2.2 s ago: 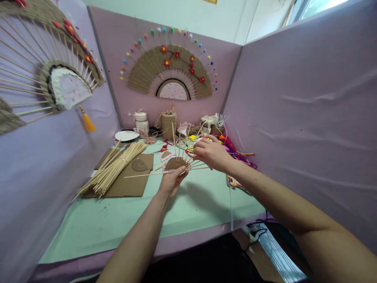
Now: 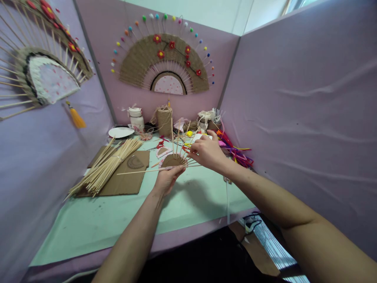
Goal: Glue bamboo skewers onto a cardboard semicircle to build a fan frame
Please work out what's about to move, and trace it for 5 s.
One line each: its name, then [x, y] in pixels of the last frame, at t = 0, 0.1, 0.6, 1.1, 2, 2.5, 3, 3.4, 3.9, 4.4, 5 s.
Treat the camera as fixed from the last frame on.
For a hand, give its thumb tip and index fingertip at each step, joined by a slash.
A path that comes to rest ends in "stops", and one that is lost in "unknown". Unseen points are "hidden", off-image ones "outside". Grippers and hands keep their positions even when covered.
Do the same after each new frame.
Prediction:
right hand: [188, 154]/[193, 154] [188, 154]/[193, 155] [190, 154]/[193, 155] [187, 153]/[191, 150] [189, 155]/[197, 153] [189, 156]/[198, 155] [190, 156]/[198, 155] [190, 157]/[198, 156] [192, 148]/[194, 146] [209, 131]/[209, 131] [208, 129]/[205, 131]

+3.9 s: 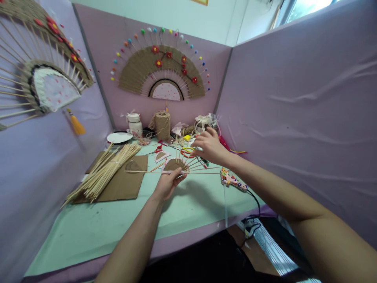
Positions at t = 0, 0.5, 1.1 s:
right hand: [190, 152]/[192, 150] [206, 136]/[205, 135] [204, 133]/[202, 135]

